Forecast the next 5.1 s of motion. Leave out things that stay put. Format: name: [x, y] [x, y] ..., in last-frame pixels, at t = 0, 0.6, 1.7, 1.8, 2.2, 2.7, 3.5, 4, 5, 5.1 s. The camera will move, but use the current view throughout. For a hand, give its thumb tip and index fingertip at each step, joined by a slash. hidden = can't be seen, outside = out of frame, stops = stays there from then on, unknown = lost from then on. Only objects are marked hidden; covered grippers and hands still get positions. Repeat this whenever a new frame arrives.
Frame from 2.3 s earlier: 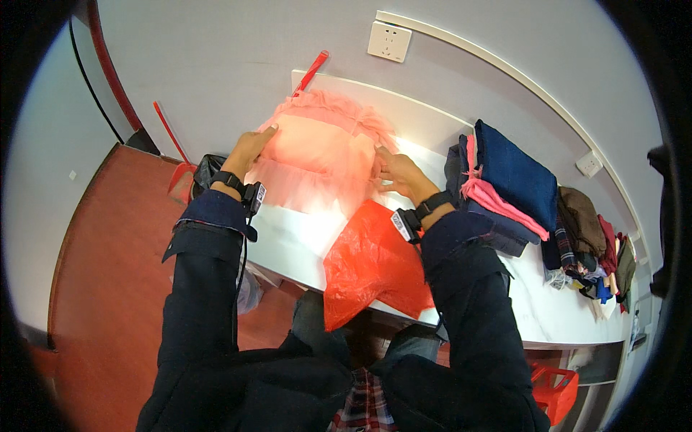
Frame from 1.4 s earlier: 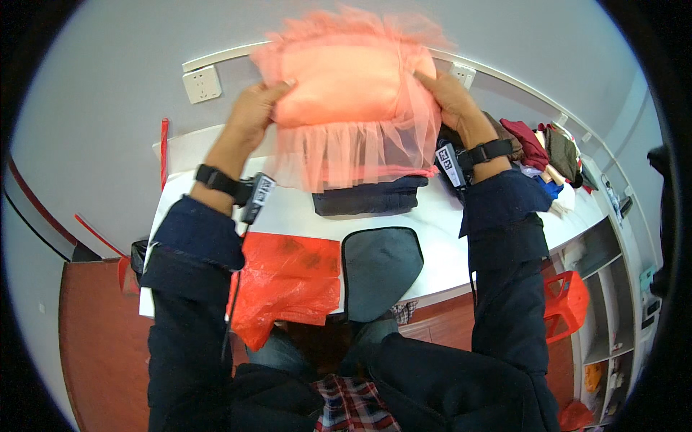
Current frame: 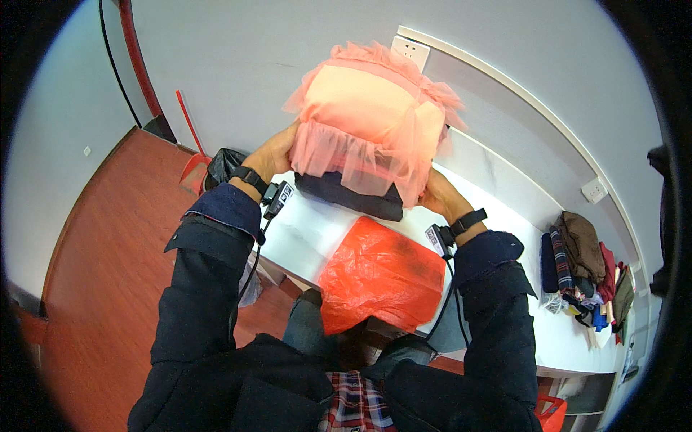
folded peach tulle skirt: [368, 117] [350, 106] [348, 94] [346, 94] [348, 98] [347, 109] stops
stack of folded navy and pink clothes: [351, 188] [338, 170] [339, 151] [337, 151] [339, 154] stops
red plastic bag: [381, 274] [381, 274] [338, 205] [341, 205] [355, 194] [321, 187] stops
gray cloth with black trim: [451, 324] [451, 324] [451, 324] [451, 324] [451, 324] [451, 324] [448, 305] [444, 307] [417, 299] [416, 299]
left hand: [310, 115]/[328, 129] [268, 143]/[274, 156] [336, 144]/[339, 149] [336, 146]/[340, 151] [333, 149]/[337, 152] [330, 183]/[332, 187] [413, 313]/[420, 287] [407, 292]/[405, 289] [373, 313]/[385, 291] [375, 320]/[387, 294]
right hand: [414, 157]/[401, 167] [407, 184]/[411, 182] [324, 181]/[327, 167] [325, 183]/[326, 168] [326, 225]/[328, 195] [444, 278]/[442, 254] [481, 312]/[492, 304] [477, 309]/[480, 305] [436, 333]/[448, 311] [428, 336]/[444, 311]

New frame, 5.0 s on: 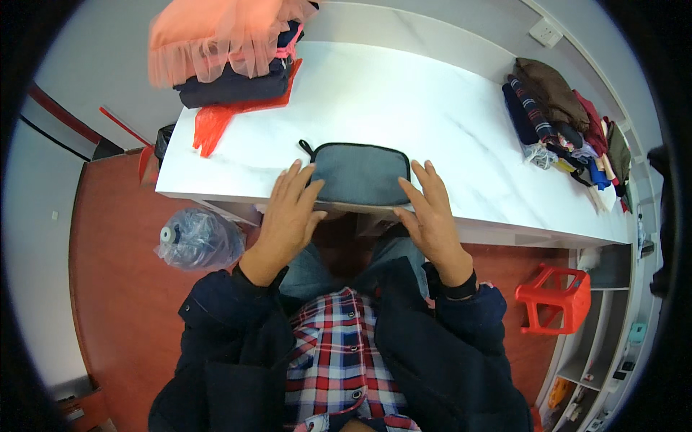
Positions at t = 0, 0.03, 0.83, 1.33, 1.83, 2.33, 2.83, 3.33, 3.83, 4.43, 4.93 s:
gray cloth with black trim: [360, 175] [359, 176] [335, 176] [290, 179] [227, 137] [196, 155] [264, 186] [345, 116] [344, 69] [345, 60] [360, 86]
left hand: [320, 206]/[320, 178] [325, 214]/[324, 180] [328, 214]/[329, 171] [303, 220]/[287, 176] [222, 144]/[218, 132] [199, 164]/[194, 151] [268, 224]/[261, 179] [328, 138]/[336, 112] [328, 84]/[336, 67] [335, 74]/[340, 59] [349, 100]/[351, 89]
right hand: [400, 209]/[403, 179] [392, 214]/[397, 180] [353, 213]/[347, 177] [316, 214]/[305, 183] [237, 165]/[231, 142] [215, 179]/[206, 157] [285, 217]/[275, 189] [354, 143]/[348, 123] [351, 87]/[345, 76] [354, 76]/[350, 65] [368, 102]/[364, 89]

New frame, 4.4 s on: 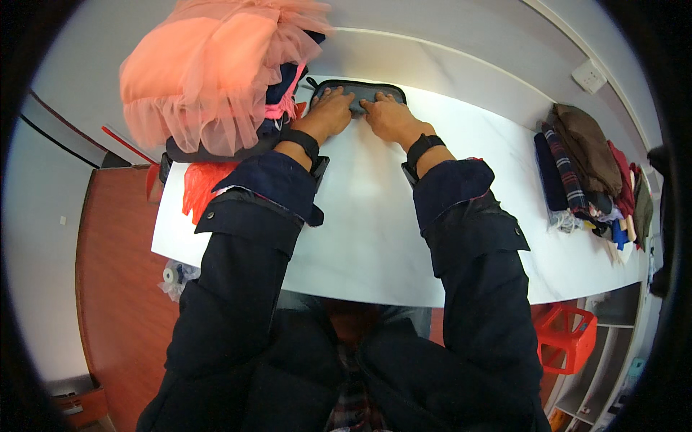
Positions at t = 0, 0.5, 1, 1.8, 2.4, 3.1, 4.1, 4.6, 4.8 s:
gray cloth with black trim: [358, 98] [374, 133] [381, 182] [402, 134] [408, 101] [420, 160] [484, 213] [490, 141] [490, 128]
left hand: [347, 113]/[352, 94] [361, 152]/[365, 134] [369, 202]/[365, 188] [390, 144]/[389, 124] [402, 110]/[396, 92] [408, 178]/[404, 150] [472, 234]/[471, 213] [484, 157]/[481, 137] [488, 146]/[482, 125]
right hand: [368, 117]/[364, 102] [384, 155]/[379, 136] [384, 202]/[387, 167] [406, 148]/[413, 134] [412, 116]/[415, 99] [424, 181]/[424, 160] [481, 239]/[479, 213] [491, 159]/[487, 136] [492, 143]/[487, 123]

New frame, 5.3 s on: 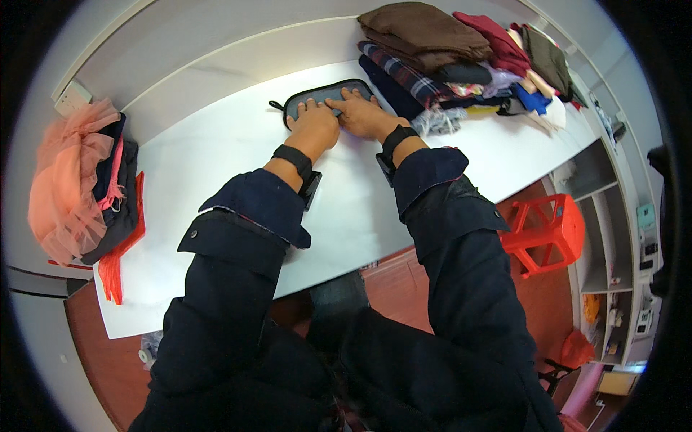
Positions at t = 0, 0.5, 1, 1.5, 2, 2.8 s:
gray cloth with black trim: [329, 103] [368, 169] [389, 213] [307, 251] [192, 287] [237, 281]
left hand: [326, 122]/[320, 109] [367, 198]/[355, 170] [389, 245]/[380, 212] [303, 278]/[294, 247] [194, 313]/[179, 286] [239, 320]/[228, 284]
right hand: [337, 120]/[327, 103] [382, 197]/[367, 171] [405, 243]/[391, 213] [330, 270]/[307, 245] [210, 302]/[188, 282] [263, 299]/[240, 275]

